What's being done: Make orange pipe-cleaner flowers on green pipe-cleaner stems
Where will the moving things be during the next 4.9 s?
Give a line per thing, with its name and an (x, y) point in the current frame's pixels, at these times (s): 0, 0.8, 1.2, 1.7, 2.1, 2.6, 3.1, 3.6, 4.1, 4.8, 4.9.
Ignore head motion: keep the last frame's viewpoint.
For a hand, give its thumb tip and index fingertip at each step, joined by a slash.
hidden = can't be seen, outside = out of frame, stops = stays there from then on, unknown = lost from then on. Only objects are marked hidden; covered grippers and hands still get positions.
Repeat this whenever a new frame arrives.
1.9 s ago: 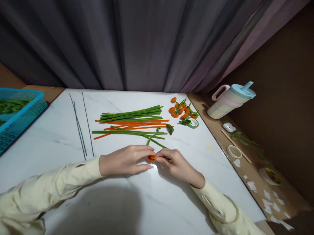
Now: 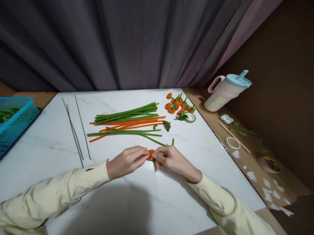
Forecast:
orange pipe-cleaner flower with green stem: (151, 155) (152, 157) (152, 157) (152, 159) (153, 164) (152, 157) (148, 162) (151, 144) (130, 118) (137, 112) (137, 112)
left hand: (146, 156)/(151, 156) (148, 159)/(151, 154) (147, 160)/(151, 159) (148, 163)/(151, 164) (149, 167)/(152, 168) (147, 163)/(152, 161) (148, 147)/(151, 155) (151, 139)/(152, 135) (136, 106)/(143, 109) (140, 110)/(145, 104) (140, 111)/(146, 104)
right hand: (152, 156)/(153, 163) (154, 158)/(154, 163) (152, 156)/(152, 163) (155, 159)/(155, 165) (159, 163)/(160, 170) (151, 157)/(154, 167) (153, 173)/(153, 179) (152, 134)/(162, 143) (143, 116)/(140, 85) (154, 111)/(143, 117) (155, 110)/(143, 118)

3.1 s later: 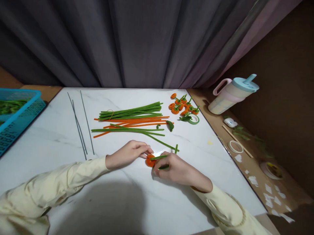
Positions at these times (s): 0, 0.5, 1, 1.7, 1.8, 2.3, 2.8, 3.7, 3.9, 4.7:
orange pipe-cleaner flower with green stem: (151, 160) (157, 142) (140, 116) (145, 110) (145, 110) (145, 112) (147, 112) (152, 111) (148, 106) (141, 114)
left hand: (152, 146)/(154, 154) (156, 137)/(158, 134) (146, 104)/(151, 107) (149, 108)/(153, 103) (149, 109)/(154, 102) (147, 109)/(152, 105) (152, 112)/(153, 109) (151, 110)/(150, 115) (147, 103)/(145, 111) (141, 110)/(145, 106)
right hand: (155, 172)/(156, 177) (158, 132)/(168, 142) (153, 114)/(157, 83) (162, 110)/(151, 115) (163, 109)/(151, 116) (158, 110)/(152, 118) (157, 112)/(150, 117) (158, 110)/(154, 110) (158, 110)/(150, 99) (145, 121)/(141, 103)

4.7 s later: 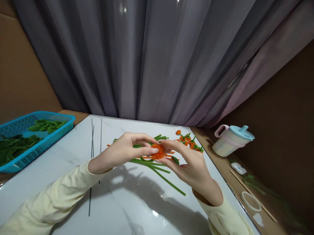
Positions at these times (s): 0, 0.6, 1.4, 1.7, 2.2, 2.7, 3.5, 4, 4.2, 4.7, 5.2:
orange pipe-cleaner flower with green stem: (158, 151) (158, 151) (165, 150) (165, 151) (167, 153) (167, 154) (165, 149) (167, 151) (166, 151) (166, 151) (164, 148)
left hand: (158, 149)/(159, 145) (160, 150)/(161, 148) (155, 158)/(167, 151) (154, 160)/(169, 155) (155, 158)/(170, 153) (155, 156)/(169, 155) (156, 153)/(167, 148) (159, 155)/(169, 151) (158, 157)/(167, 151) (158, 154)/(166, 153) (157, 152)/(162, 144)
right hand: (160, 157)/(160, 145) (166, 151)/(161, 150) (170, 153)/(160, 143) (172, 153)/(163, 154) (174, 155)/(162, 153) (169, 157)/(165, 153) (171, 150)/(167, 153) (172, 152)/(169, 155) (171, 152)/(168, 155) (172, 153)/(168, 154) (168, 152)/(163, 149)

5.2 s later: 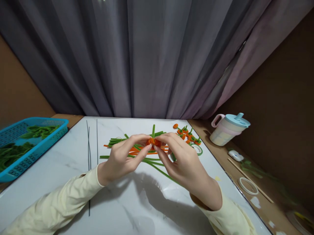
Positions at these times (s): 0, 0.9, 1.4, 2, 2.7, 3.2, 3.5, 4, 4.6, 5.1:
orange pipe-cleaner flower with green stem: (154, 143) (154, 149) (155, 150) (155, 146) (154, 145) (153, 153) (150, 137) (152, 147) (151, 145) (151, 152)
left hand: (148, 147)/(152, 139) (147, 150)/(153, 150) (147, 158)/(155, 147) (148, 149)/(154, 140) (147, 140)/(152, 140) (152, 151)/(152, 157) (147, 135)/(147, 140) (147, 141)/(149, 143) (145, 142)/(147, 147) (142, 146)/(149, 150)
right hand: (159, 147)/(154, 144) (159, 149)/(153, 147) (160, 152)/(155, 150) (160, 150)/(157, 147) (160, 143)/(158, 139) (159, 150)/(156, 145) (156, 146)/(154, 136) (152, 156)/(148, 152) (150, 146)/(148, 156) (151, 154)/(148, 161)

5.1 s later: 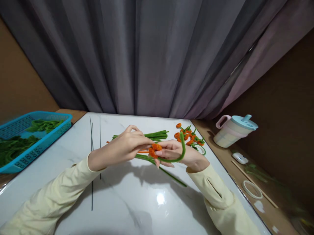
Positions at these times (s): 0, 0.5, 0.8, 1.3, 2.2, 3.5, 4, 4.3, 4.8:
orange pipe-cleaner flower with green stem: (155, 151) (157, 170) (156, 171) (154, 157) (151, 159) (150, 159) (152, 172) (151, 183) (158, 176)
left hand: (147, 145)/(153, 149) (140, 156)/(146, 173) (134, 161)/(142, 177) (131, 153)/(148, 163) (150, 164)/(151, 157) (156, 153)/(158, 161) (154, 175)/(160, 178) (151, 185)/(155, 192) (160, 171)/(163, 180)
right hand: (155, 153)/(152, 160) (154, 177)/(156, 179) (154, 181)/(155, 181) (162, 169)/(168, 171) (171, 167)/(173, 175) (177, 149)/(168, 157) (177, 170)/(176, 179) (177, 179)/(178, 188) (165, 179)/(160, 179)

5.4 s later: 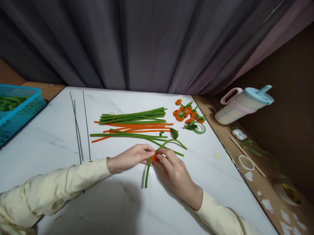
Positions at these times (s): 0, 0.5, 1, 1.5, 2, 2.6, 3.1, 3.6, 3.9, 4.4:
orange pipe-cleaner flower with green stem: (154, 158) (156, 158) (153, 158) (154, 158) (157, 159) (157, 158) (158, 153) (158, 163) (158, 165) (158, 165)
left hand: (157, 152)/(158, 156) (157, 152)/(161, 153) (156, 153)/(161, 151) (155, 152)/(158, 147) (157, 154)/(158, 150) (157, 154)/(159, 149) (158, 153)/(161, 157) (162, 161)/(156, 166) (162, 163)/(154, 167) (163, 160)/(159, 163)
right hand: (158, 161)/(152, 158) (161, 160)/(155, 157) (158, 160)/(152, 155) (160, 160)/(153, 158) (160, 166)/(155, 162) (161, 165)/(155, 162) (163, 161)/(156, 155) (169, 169)/(156, 167) (161, 172)/(156, 170) (161, 170)/(156, 168)

